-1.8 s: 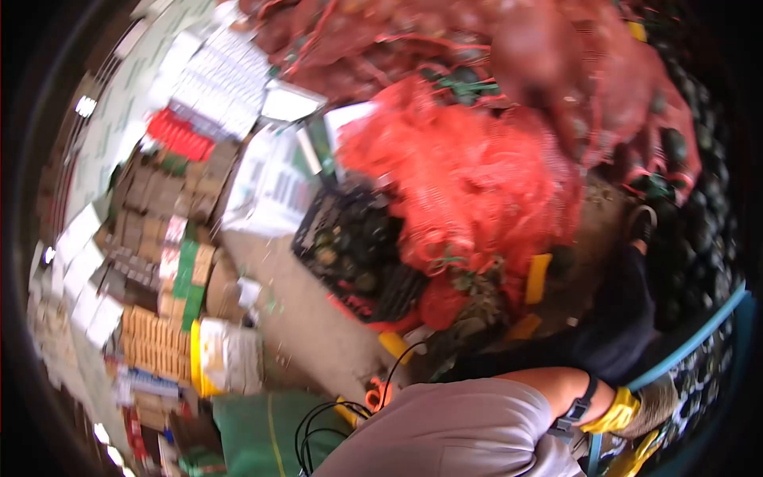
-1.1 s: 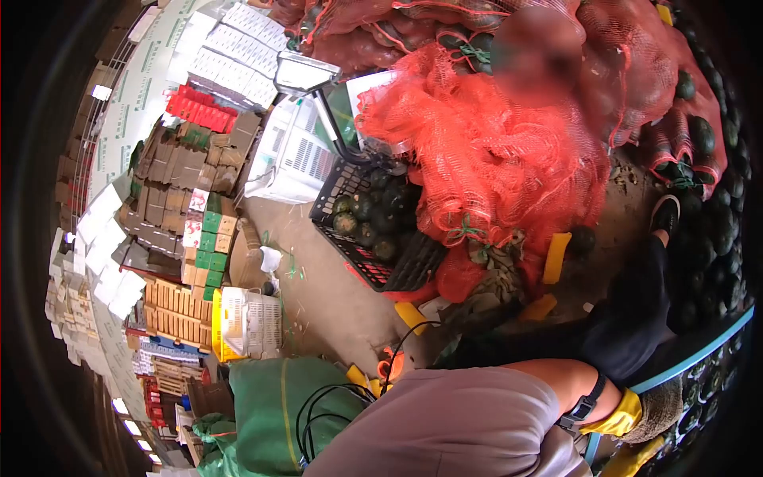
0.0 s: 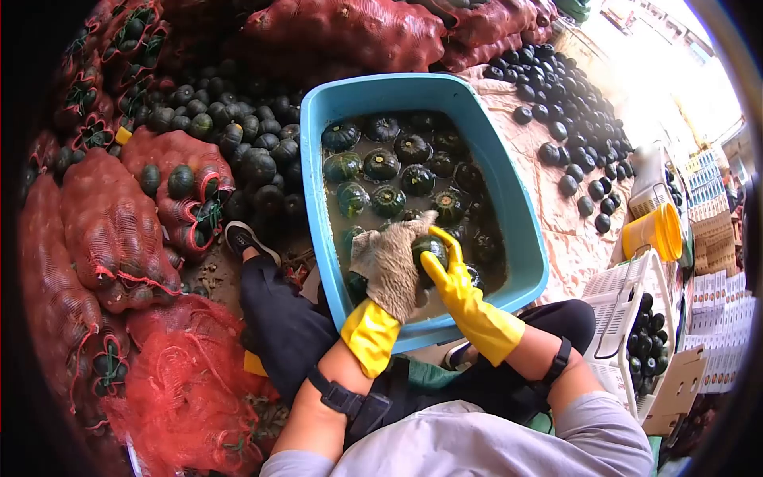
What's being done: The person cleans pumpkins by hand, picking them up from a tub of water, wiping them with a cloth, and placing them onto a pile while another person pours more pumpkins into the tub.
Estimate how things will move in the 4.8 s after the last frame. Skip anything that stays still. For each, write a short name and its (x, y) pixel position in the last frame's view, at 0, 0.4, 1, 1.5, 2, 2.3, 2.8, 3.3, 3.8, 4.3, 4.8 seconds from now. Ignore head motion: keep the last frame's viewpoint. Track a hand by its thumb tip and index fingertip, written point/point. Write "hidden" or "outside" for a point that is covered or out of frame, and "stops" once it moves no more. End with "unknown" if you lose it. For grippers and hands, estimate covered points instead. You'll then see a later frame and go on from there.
beige fuzzy cloth: (391, 265) (364, 272) (371, 271) (374, 263) (390, 291) (382, 263) (382, 267) (381, 273) (388, 272) (377, 272) (364, 264)
dark green pumpkin: (429, 254) (448, 264) hidden hidden hidden hidden hidden hidden hidden hidden hidden
dark green pumpkin: hidden hidden hidden (426, 258) (444, 235) (417, 246) (419, 265) (409, 262) (413, 246) (425, 266) (408, 266)
left hand: (436, 258)/(429, 232) (400, 249)/(389, 240) (390, 251)/(391, 246) (388, 239)/(388, 233) (417, 264)/(419, 239) (430, 254)/(424, 231) (432, 273)/(425, 232) (413, 239)/(422, 239) (399, 211)/(415, 213) (429, 272)/(413, 246) (413, 231)/(416, 240)
right hand: (424, 257)/(431, 230) (490, 228)/(452, 229) (429, 221)/(433, 198) (432, 258)/(438, 222) (430, 244)/(440, 215) (406, 254)/(412, 226) (415, 284)/(414, 240) (414, 263)/(412, 237) (413, 237)/(443, 207) (450, 237)/(419, 238) (430, 246)/(402, 245)

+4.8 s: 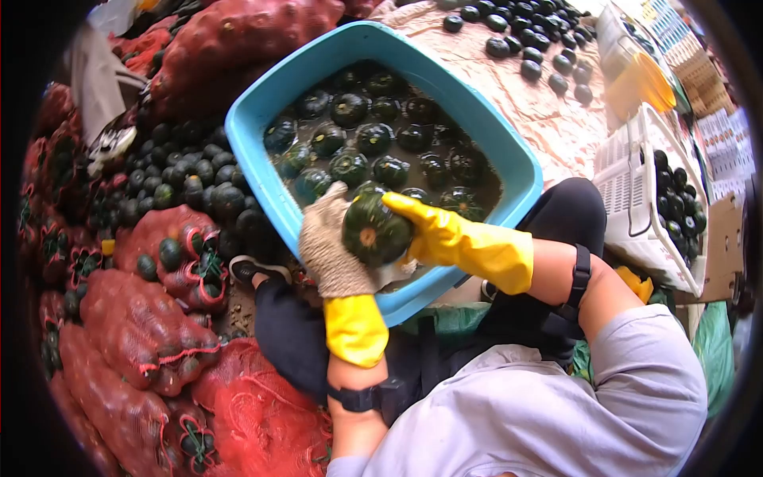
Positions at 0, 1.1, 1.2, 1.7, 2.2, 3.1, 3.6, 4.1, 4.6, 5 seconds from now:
beige fuzzy cloth: (334, 247) (351, 245) (355, 239) (347, 237) (349, 237) (339, 245) (355, 236) (366, 239) (371, 244) (365, 248)
dark green pumpkin: (466, 165) (458, 167) (447, 159) (377, 233) (364, 230) (367, 225) (378, 216) (441, 202) (564, 142) hidden
left hand: (364, 191)/(375, 198) (331, 207)/(339, 198) (337, 195)/(346, 188) (366, 188)/(382, 178) (372, 202)/(367, 179) (355, 194)/(369, 186) (361, 186)/(378, 187) (345, 196)/(393, 193) (410, 240)/(408, 225) (404, 240)/(403, 228)
right hand: (388, 198)/(364, 209) (449, 146)/(443, 149) (446, 145)/(429, 144) (364, 249)/(361, 203) (355, 233)/(336, 203) (372, 244)/(350, 196) (368, 229)/(370, 197) (463, 169)/(424, 185) (590, 123)/(572, 121) (476, 176)/(464, 152)

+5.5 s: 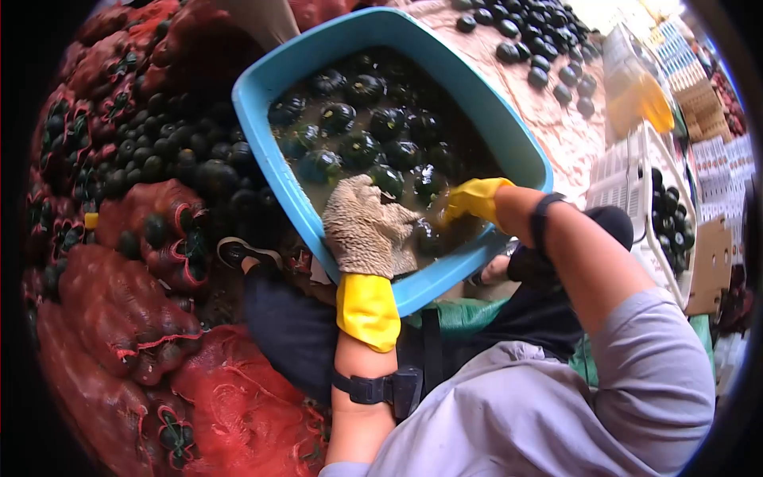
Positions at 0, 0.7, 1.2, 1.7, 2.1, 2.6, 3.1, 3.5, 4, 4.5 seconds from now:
beige fuzzy cloth: (367, 227) (396, 218) (397, 233) (369, 257) (372, 262) (375, 267) (376, 265) (388, 270) (369, 265) (377, 259)
dark green pumpkin: (455, 205) (427, 209) (422, 212) (418, 233) (415, 233) (406, 228) (411, 229) (406, 212) (403, 222) (426, 219)
left hand: (398, 211)/(398, 207) (456, 216)/(438, 168) (445, 219)/(429, 181) (439, 260)/(404, 199) (423, 262)/(399, 212) (424, 270)/(384, 217) (421, 272)/(383, 215) (430, 247)/(395, 220) (425, 238)/(383, 214) (420, 258)/(380, 216)
right hand: (439, 230)/(435, 213) (424, 227)/(425, 179) (414, 223)/(417, 182) (426, 256)/(412, 207) (420, 267)/(411, 204) (416, 266)/(408, 197) (418, 261)/(415, 199) (411, 235)/(420, 177) (391, 229)/(381, 159) (290, 129)/(299, 99)

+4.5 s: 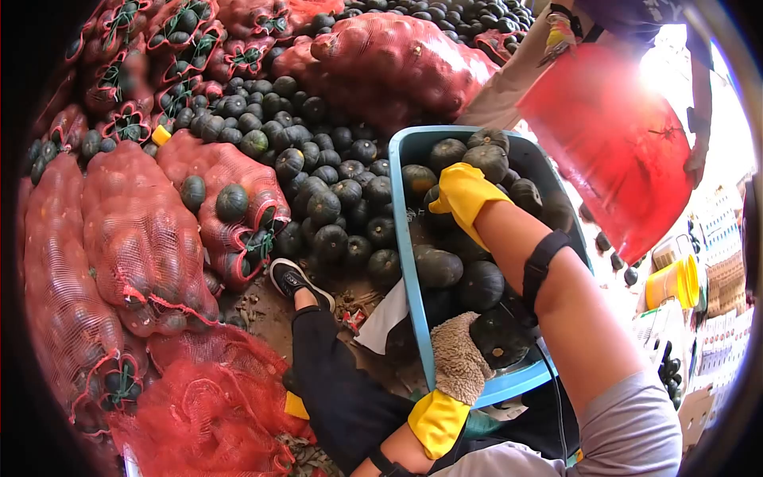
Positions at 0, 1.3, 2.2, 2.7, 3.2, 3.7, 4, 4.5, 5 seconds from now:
beige fuzzy cloth: (459, 357) (461, 358) (467, 358) (486, 355) (517, 368) (486, 360) (504, 354) (496, 354) (504, 384)
dark green pumpkin: (501, 337) (501, 337) (505, 342) (524, 342) (544, 335) (580, 357) hidden hidden hidden
dusty green pumpkin: (441, 205) (518, 238) (525, 286) stops
dark green pumpkin: hidden hidden (565, 313) (565, 313) (565, 313) (565, 313) (565, 313) (555, 307) (545, 324)
left hand: (494, 368)/(478, 323) (496, 366)/(487, 331) (514, 358)/(498, 330) (527, 360)/(521, 331) (556, 358)/(539, 320) (514, 342)/(503, 347) (512, 318)/(520, 331) (510, 315)/(507, 335) (526, 334)/(539, 319)
right hand: (431, 210)/(445, 186) (510, 261)/(534, 212) (496, 361)/(506, 314) (524, 354)/(538, 307) (521, 344)/(549, 304) (602, 326)/(580, 324) (629, 270)/(632, 247) (543, 319)/(553, 282) (529, 332)/(551, 295)

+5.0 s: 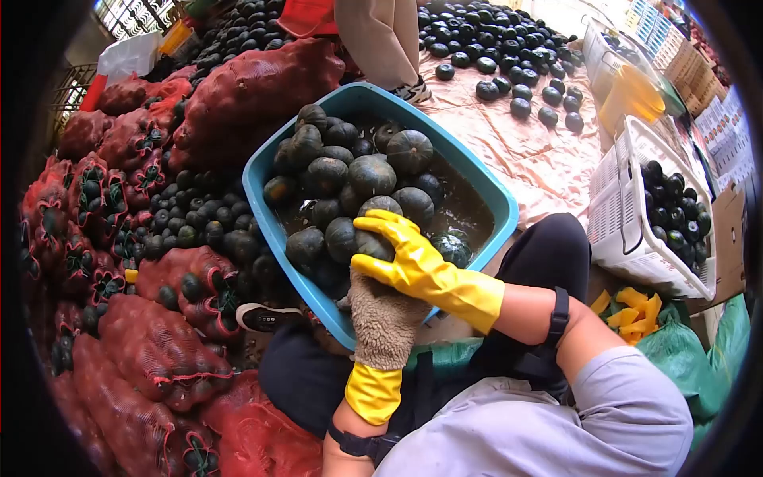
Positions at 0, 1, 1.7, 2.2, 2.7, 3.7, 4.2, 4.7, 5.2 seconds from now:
beige fuzzy cloth: (384, 316) (347, 311) (349, 305) (350, 304) (354, 294) (359, 283) (352, 283) (342, 297) (344, 305)
dark green pumpkin: (374, 247) (378, 304) (369, 273) (372, 276) (364, 257) hidden hidden hidden hidden
green pumpkin with orange patch: (409, 151) (409, 151) (409, 151) (409, 151) (409, 151) (402, 138) (411, 174) (365, 299) (359, 278)
left hand: (371, 263)/(391, 240) (391, 284)/(382, 279) (382, 275)/(365, 259) (388, 273)/(364, 253) (380, 254)/(361, 238) (377, 253)/(375, 258) (370, 248)/(382, 250) (364, 280)/(373, 259) (370, 271)/(357, 255)
right hand: (361, 263)/(362, 219) (358, 300)/(351, 278) (375, 290)/(363, 242) (376, 294)/(359, 245) (360, 279)/(353, 228) (387, 150)/(389, 127) (439, 145)/(392, 159) (357, 317)/(353, 266) (342, 290)/(338, 261)

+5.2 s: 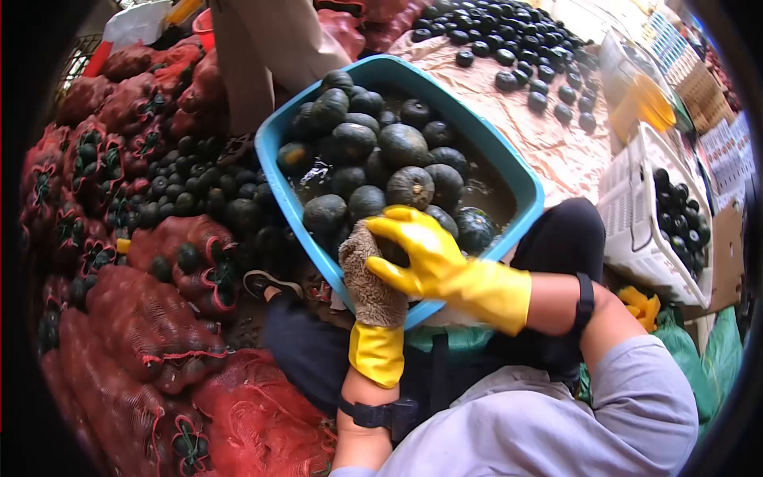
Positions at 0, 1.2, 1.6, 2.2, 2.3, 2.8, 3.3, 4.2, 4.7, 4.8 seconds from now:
beige fuzzy cloth: (372, 277) (366, 278) (366, 275) (345, 276) (354, 280) (359, 276) (367, 277) (371, 275) (376, 271) (378, 266)
green pumpkin with orange patch: (392, 248) (386, 234) (386, 232) (382, 252) (379, 242) (386, 241) (380, 231) hidden hidden hidden
mottled green pumpkin: (473, 229) (473, 229) (473, 229) (473, 229) (473, 229) (473, 229) (473, 229) (473, 229) (471, 206) hidden
left hand: (403, 241)/(389, 223) (399, 237)/(374, 222) (353, 221)/(364, 214) (382, 242)/(371, 230) (367, 232)/(366, 225) (380, 235)/(370, 227) (347, 220)/(362, 208) (362, 235)/(387, 231) (411, 247)/(396, 232) (388, 234)/(401, 234)
right hand: (377, 259)/(374, 226) (383, 255)/(384, 200) (380, 248)/(388, 201) (379, 282)/(372, 208) (372, 245)/(380, 208) (374, 242)/(385, 213) (380, 226)/(395, 177) (480, 170)/(469, 165) (473, 218)/(475, 197) (473, 234)/(469, 202)

